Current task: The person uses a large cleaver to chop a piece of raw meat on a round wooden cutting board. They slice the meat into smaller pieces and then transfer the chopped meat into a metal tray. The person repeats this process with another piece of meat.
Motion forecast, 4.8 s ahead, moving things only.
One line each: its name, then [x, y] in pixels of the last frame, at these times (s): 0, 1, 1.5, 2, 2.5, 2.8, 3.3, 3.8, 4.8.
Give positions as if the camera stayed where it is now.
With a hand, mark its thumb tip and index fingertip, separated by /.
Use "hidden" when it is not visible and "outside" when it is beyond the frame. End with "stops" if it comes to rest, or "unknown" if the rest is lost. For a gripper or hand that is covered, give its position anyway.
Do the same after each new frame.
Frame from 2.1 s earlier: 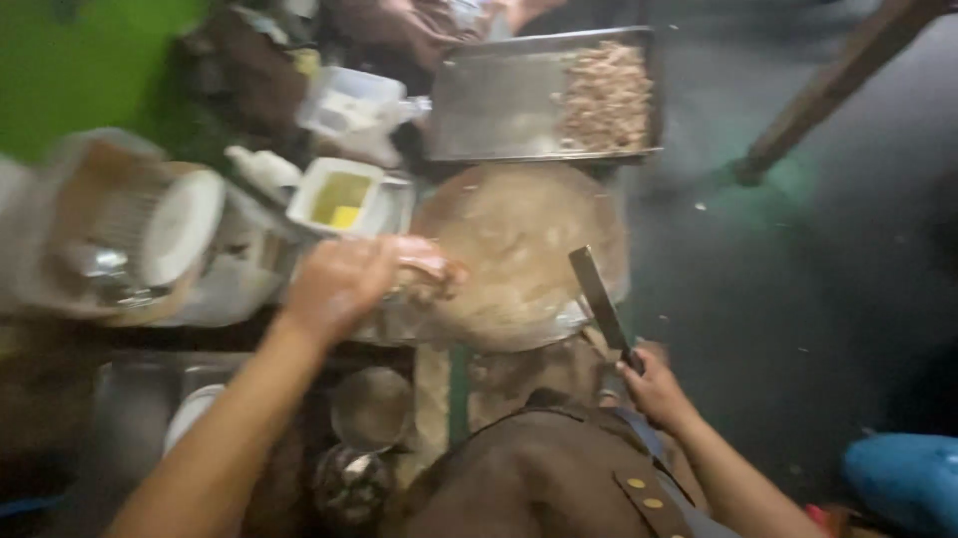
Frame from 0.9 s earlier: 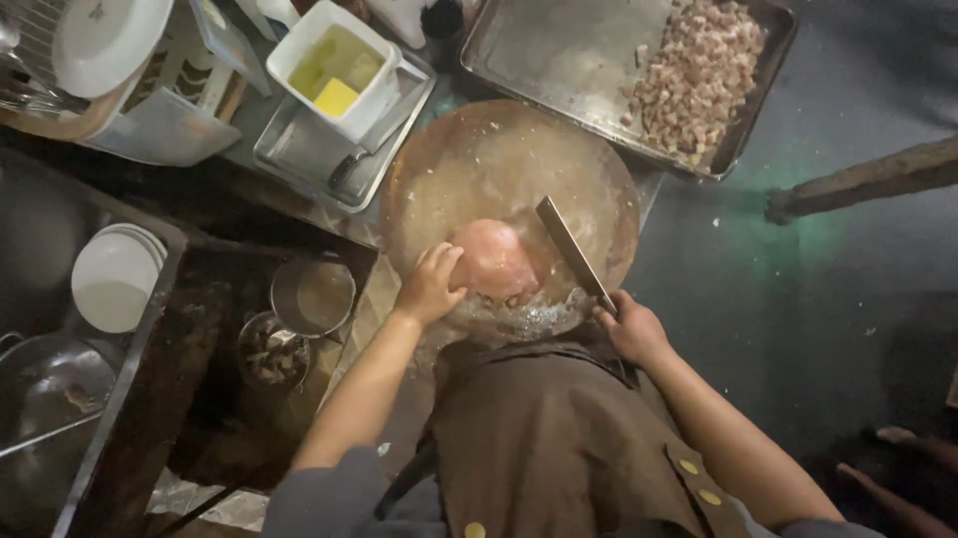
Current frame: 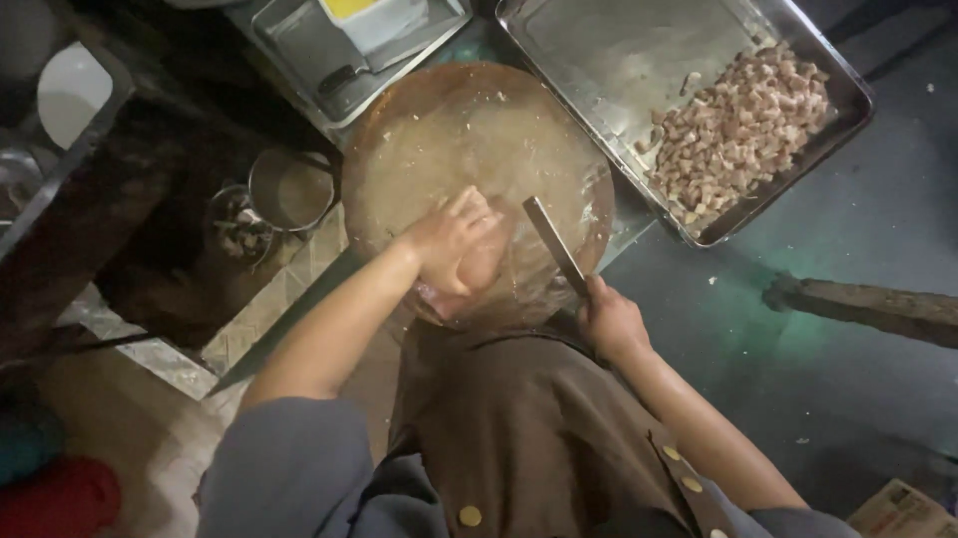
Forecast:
large steel cleaver: [558, 250] [509, 218] [493, 205] [508, 224] [471, 191] [485, 200] [493, 221] [486, 216] [491, 221]
pink slab of raw meat: [473, 262] [463, 235] [465, 237] [458, 239] [463, 239] [464, 237] [455, 245] stops
left hand: [466, 291]/[495, 224] [485, 240]/[464, 188] [485, 243]/[463, 191] [483, 236]/[464, 193] [486, 245]/[460, 194] [486, 240]/[458, 198] [476, 245]/[456, 200] [477, 247]/[455, 199] [474, 245]/[455, 207]
right hand: [583, 307]/[587, 285] [550, 273]/[546, 248] [534, 264]/[529, 239] [548, 280]/[547, 258] [509, 235]/[509, 226] [522, 261]/[520, 237] [529, 274]/[530, 254] [519, 271]/[517, 249] [534, 282]/[526, 250]

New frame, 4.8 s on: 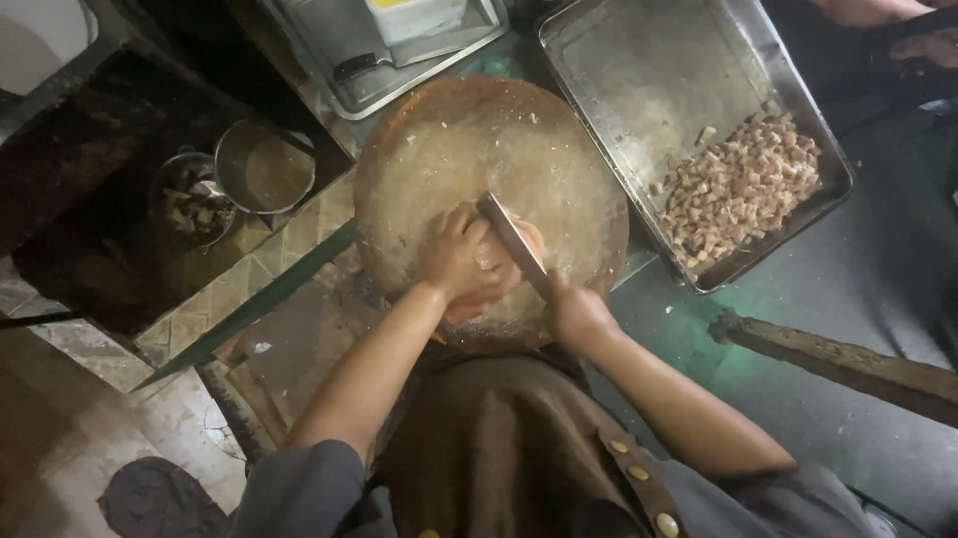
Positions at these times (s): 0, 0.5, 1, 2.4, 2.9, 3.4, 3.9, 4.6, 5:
large steel cleaver: [518, 247] [518, 249] [518, 234] [489, 231] [516, 262] [503, 250] [504, 261] [515, 263] [465, 224]
pink slab of raw meat: [485, 266] [486, 266] [481, 268] [479, 277] [479, 277] [474, 278] [474, 283] [471, 284] [466, 282]
left hand: [502, 270]/[489, 230] [505, 271]/[489, 224] [497, 268]/[478, 239] [504, 277]/[477, 239] [500, 278]/[483, 244] [495, 284]/[480, 244] [501, 282]/[477, 247] [502, 292]/[485, 251] [488, 287]/[475, 249]
right hand: [555, 313]/[549, 280] [550, 317]/[546, 290] [546, 306]/[553, 280] [528, 292]/[521, 268] [546, 329]/[552, 305] [534, 311]/[536, 275] [540, 319]/[534, 296] [550, 337]/[554, 310] [483, 286]/[491, 229]

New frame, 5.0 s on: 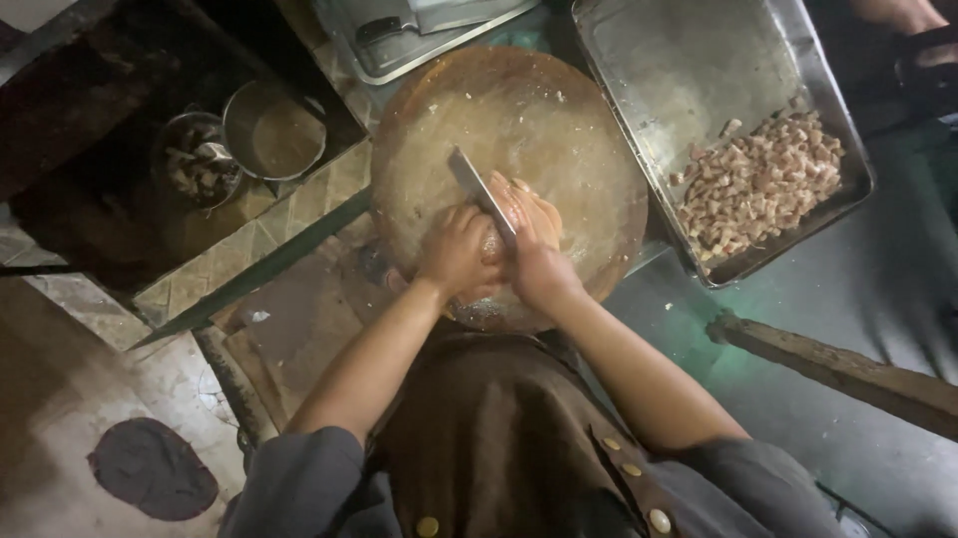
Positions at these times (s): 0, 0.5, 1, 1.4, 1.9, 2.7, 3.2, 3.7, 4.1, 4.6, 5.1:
large steel cleaver: [485, 196] [484, 199] [489, 216] [533, 252] [479, 203] [503, 245] [525, 257] [532, 260] [554, 258] [564, 235] [582, 254]
pink slab of raw meat: [479, 257] [477, 257] [481, 259] [484, 260] [471, 256] [481, 258] [482, 115] [518, 80] [538, 89] stops
pale fatty slice of meat: hidden hidden hidden hidden hidden hidden hidden hidden [537, 211] [533, 223] [523, 232]
left hand: [501, 264]/[491, 224] [498, 270]/[488, 227] [509, 262]/[484, 225] [509, 267]/[490, 234] [495, 273]/[488, 224] [493, 287]/[484, 217] [489, 163]/[494, 75] [508, 134]/[521, 92] [515, 195]/[540, 184] [530, 237]/[541, 200] unknown
right hand: [498, 261]/[511, 204] [523, 256]/[512, 211] [524, 281]/[520, 245] [561, 323]/[568, 295] [518, 273]/[516, 248] [539, 308]/[538, 276] [558, 318]/[566, 298] [561, 336]/[565, 318] [574, 329]/[583, 321] [586, 291]/[584, 285] [602, 310]/[592, 294]

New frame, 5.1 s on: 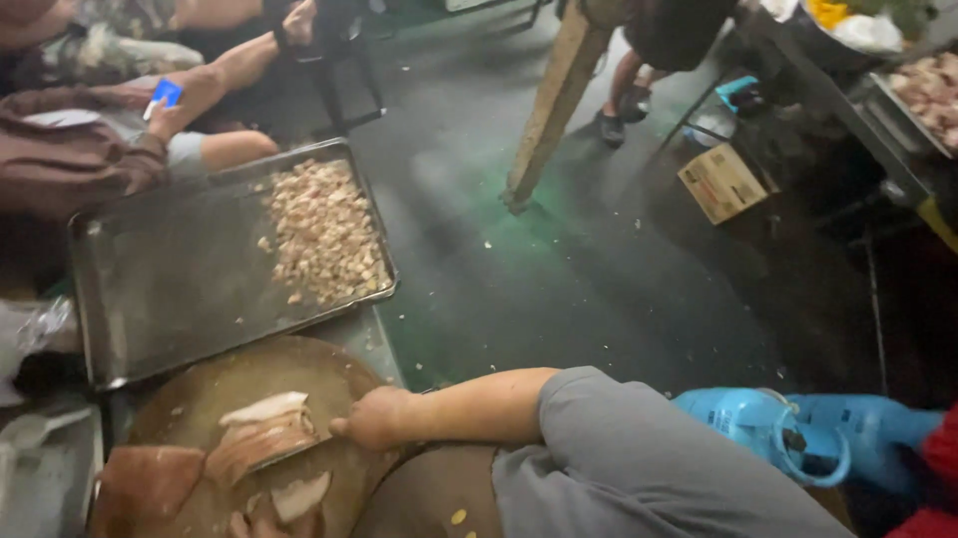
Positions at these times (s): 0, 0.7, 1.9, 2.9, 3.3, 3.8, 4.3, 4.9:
large steel cleaver: [292, 453] [301, 465] [296, 484] [248, 514] [339, 427] [374, 418] [319, 478] [280, 476]
pale fatty slice of meat: [283, 481] [288, 499] [276, 506] [268, 503] [290, 495] [290, 495] [258, 495] [271, 464]
pale fatty slice of meat: hidden hidden hidden hidden [240, 465] [265, 453] outside [265, 519]
right hand: [357, 435]/[349, 434] [377, 455]/[356, 438] [359, 473]/[343, 461] [292, 493]/[313, 478] [401, 412]/[388, 402] [430, 410]/[421, 399] [377, 453]/[362, 444] [349, 458]/[328, 451]

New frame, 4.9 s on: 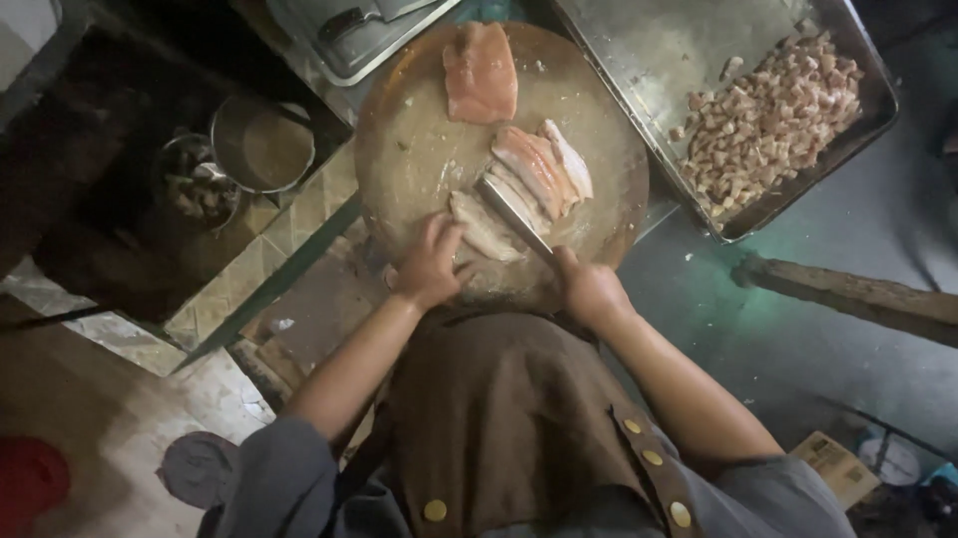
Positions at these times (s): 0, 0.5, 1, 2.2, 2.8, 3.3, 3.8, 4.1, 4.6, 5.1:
large steel cleaver: [518, 220] [471, 204] [495, 218] [475, 222] [586, 255] [595, 278] [609, 282] [586, 270] [567, 231] [571, 249]
pale fatty slice of meat: [516, 196] [516, 196] [516, 196] [516, 196] [518, 200] [521, 206] [524, 213] [516, 224] stops
pale fatty slice of meat: [484, 227] [471, 230] [476, 230] [475, 219] [498, 239] [509, 244] [508, 229] [508, 239] stops
left hand: [481, 261]/[471, 223] [489, 248]/[468, 222] [486, 245]/[467, 221] [472, 244]/[466, 243] [471, 239]/[489, 215] [498, 226]/[507, 224] [501, 241]/[527, 199] [521, 246]/[508, 219] [543, 245]/[531, 206] [535, 234]/[512, 212]
right hand: [559, 282]/[557, 258] [501, 242]/[513, 248] [540, 285]/[539, 256] [531, 280]/[517, 251] [608, 316]/[617, 303] [614, 339]/[621, 326] [622, 342]/[627, 324] [611, 333]/[616, 314] [588, 299]/[599, 283] [586, 324]/[602, 303]

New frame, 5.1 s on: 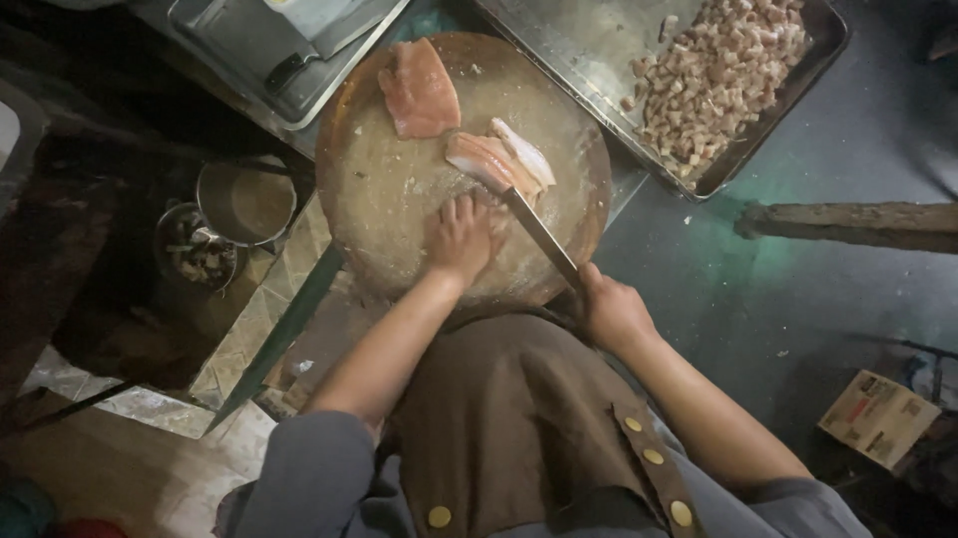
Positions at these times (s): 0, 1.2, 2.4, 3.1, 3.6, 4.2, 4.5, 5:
large steel cleaver: [543, 238] [484, 190] [461, 198] [456, 210] [446, 210] [442, 220] [436, 218] [459, 242]
pale fatty slice of meat: [482, 224] [473, 228] [465, 215] [459, 213] [459, 215] [466, 217] [457, 217] [466, 222]
left hand: [503, 231]/[478, 214] [498, 248]/[465, 205] [486, 251]/[472, 232] [478, 257]/[461, 236] [464, 250]/[454, 249] [455, 249]/[447, 249] [454, 264]/[430, 243] [458, 269]/[444, 264]
right hand: [574, 307]/[585, 284] [529, 256]/[526, 239] [517, 256]/[502, 226] [508, 263]/[504, 239] [504, 269]/[493, 242] [505, 279]/[491, 255] [493, 273]/[485, 247] [500, 304]/[501, 271]

